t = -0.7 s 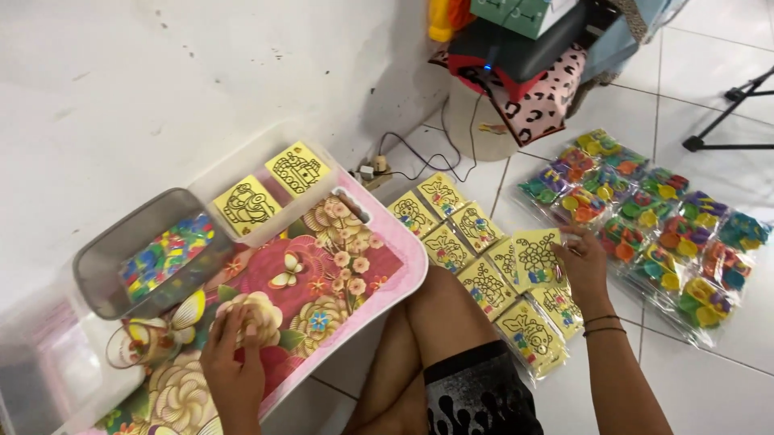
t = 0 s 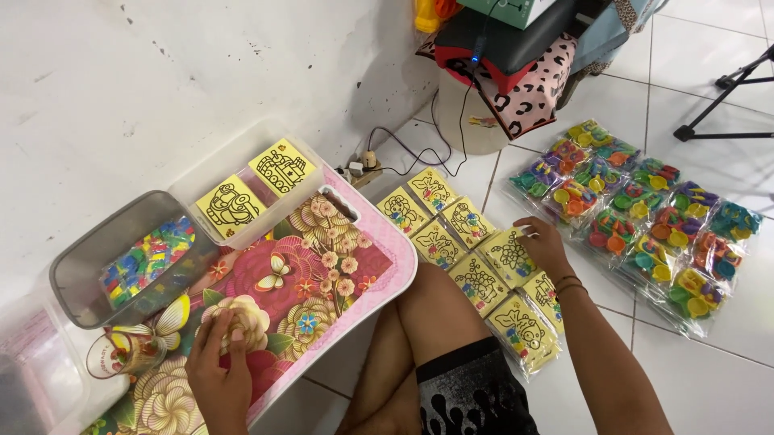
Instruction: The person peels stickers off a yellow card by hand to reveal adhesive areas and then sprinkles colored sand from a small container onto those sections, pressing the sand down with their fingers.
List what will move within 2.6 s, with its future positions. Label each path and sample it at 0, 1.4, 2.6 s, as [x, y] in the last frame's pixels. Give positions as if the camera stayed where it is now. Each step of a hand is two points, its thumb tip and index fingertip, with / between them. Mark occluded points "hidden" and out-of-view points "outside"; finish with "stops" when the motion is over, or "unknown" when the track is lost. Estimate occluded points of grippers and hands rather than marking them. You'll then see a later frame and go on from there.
right hand: [520, 242]/[515, 226] [502, 247]/[506, 228] [503, 249]/[504, 231]

